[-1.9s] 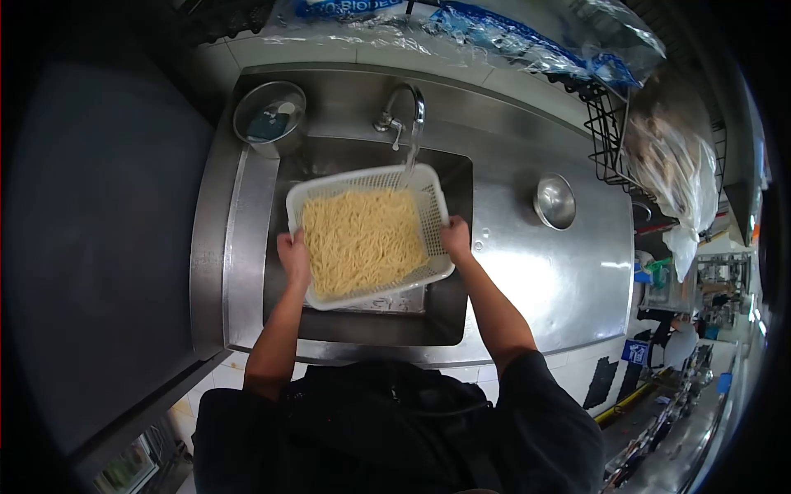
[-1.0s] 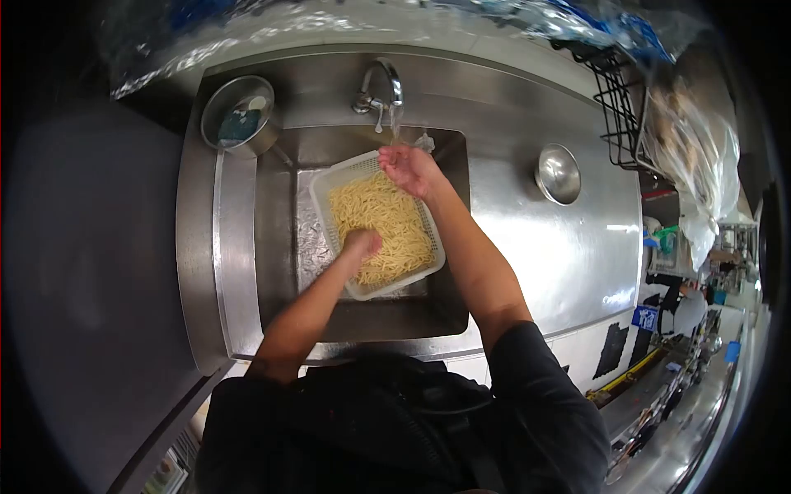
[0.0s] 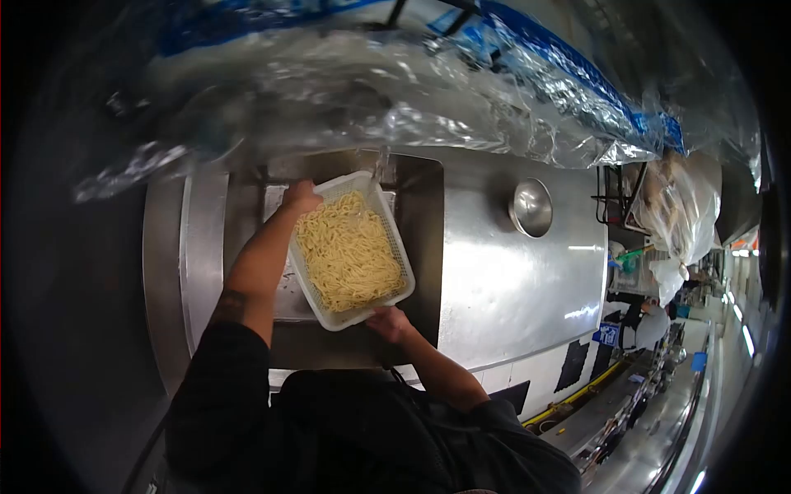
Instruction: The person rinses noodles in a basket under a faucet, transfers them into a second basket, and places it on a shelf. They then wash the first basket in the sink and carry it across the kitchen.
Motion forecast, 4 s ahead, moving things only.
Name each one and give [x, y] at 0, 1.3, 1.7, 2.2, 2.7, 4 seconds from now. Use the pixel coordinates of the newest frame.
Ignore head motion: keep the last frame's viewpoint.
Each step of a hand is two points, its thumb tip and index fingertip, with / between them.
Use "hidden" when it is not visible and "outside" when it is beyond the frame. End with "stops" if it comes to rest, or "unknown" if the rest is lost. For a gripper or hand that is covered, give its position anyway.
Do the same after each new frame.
large white basket of noodles: [350, 252] [416, 256] [415, 264] [408, 262] [429, 284] [678, 430]
chrome faucet handle: [360, 140] [360, 140] [360, 140] [374, 127] [365, 143] hidden
left hand: [316, 197]/[312, 183] [333, 253]/[324, 260] [338, 269]/[328, 274] [340, 278]/[330, 274] [342, 292]/[332, 281] [706, 343]/[715, 316]
right hand: [375, 302]/[372, 298] [499, 218]/[502, 215] [391, 144]/[388, 143] [388, 108]/[381, 109] [492, 253]/[498, 242] [640, 407]/[649, 392]

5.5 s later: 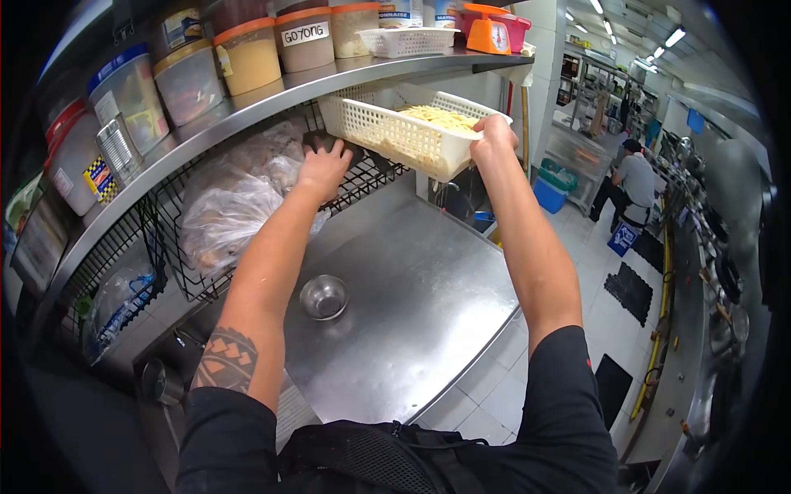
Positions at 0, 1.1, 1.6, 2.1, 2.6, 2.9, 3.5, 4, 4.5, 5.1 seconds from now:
large white basket of noodles: [414, 130] [418, 130] [396, 147] [368, 140] stops
small empty white plastic basket: [292, 414] [292, 414] [292, 414] [292, 414] [292, 414] [292, 414] [292, 414] [292, 414] [292, 414] [276, 402]
perforated steel colander: [329, 147] [327, 159] [304, 85] [180, 180] [223, 206] [197, 204] [191, 229] stops
small steel bowl: [324, 296] [324, 296] [324, 296] [324, 296] [324, 296] [324, 296] [324, 296] [328, 316] [314, 347] [316, 345]
left hand: [330, 181]/[344, 154] [279, 151]/[275, 153] [215, 114]/[213, 112] [114, 246]/[119, 283] [196, 251]/[195, 249] [189, 264]/[185, 250] [213, 395]/[207, 387] [210, 352]/[200, 341] [242, 364]/[244, 368] [255, 409]/[254, 410]
right hand: [475, 120]/[485, 116] [475, 116]/[481, 117] [401, 107]/[402, 114] [419, 252]/[420, 248] [415, 351]/[416, 348] [422, 367]/[422, 365] [350, 360]/[344, 344] [318, 343]/[321, 336] [304, 383]/[305, 367] [285, 411]/[286, 409]

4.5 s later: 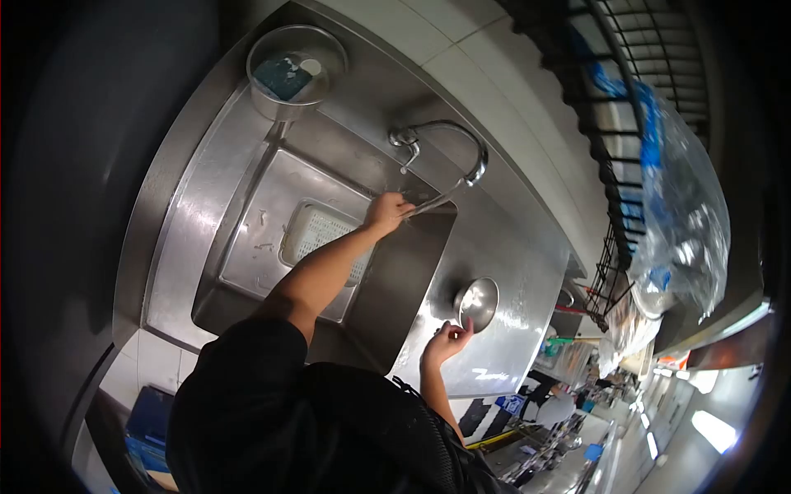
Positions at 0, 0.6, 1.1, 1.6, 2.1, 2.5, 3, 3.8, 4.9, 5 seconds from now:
small empty white plastic basket: [321, 240] [347, 233] [389, 255] [394, 220] [365, 204] [378, 208] [350, 226] [389, 220] [404, 450] [379, 442]
left hand: [406, 204]/[399, 205] [328, 219]/[319, 212] [402, 234]/[401, 225] [388, 200]/[389, 200] [305, 213]/[302, 213] [340, 212]/[343, 205] [316, 219]/[336, 211] [392, 183]/[404, 191] [372, 482]/[390, 475] [349, 490]/[362, 485]
right hand: [445, 320]/[463, 315] [388, 301]/[389, 298] [413, 200]/[410, 191] [401, 233]/[407, 212] [417, 212]/[429, 209] [419, 236]/[425, 234] [395, 204]/[410, 193] [389, 261]/[400, 237] [372, 449]/[381, 448] [344, 461]/[352, 457]

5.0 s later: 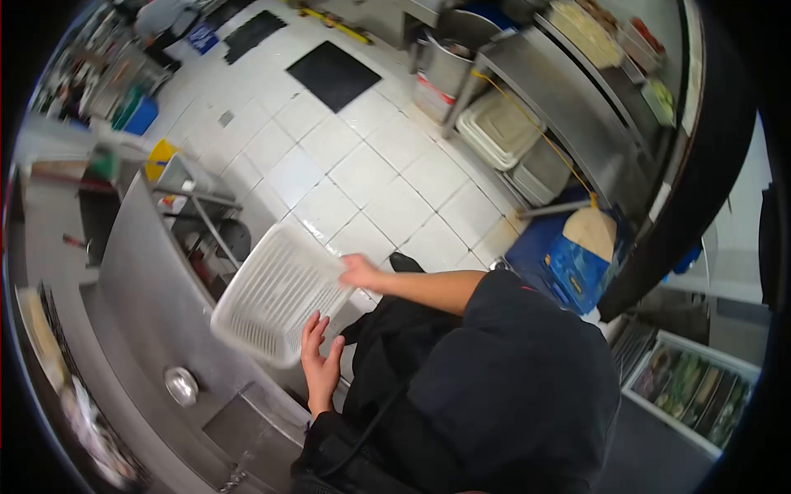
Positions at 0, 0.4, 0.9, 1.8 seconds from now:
small empty white plastic basket: [282, 296] [490, 201] [350, 225] [464, 157]
left hand: [331, 338]/[314, 317] [356, 289]/[345, 272] [323, 256]/[314, 247] [457, 161]/[451, 165]
right hand: [340, 279]/[329, 271] [473, 220]/[476, 222] [442, 192]/[436, 195] [502, 173]/[501, 173]

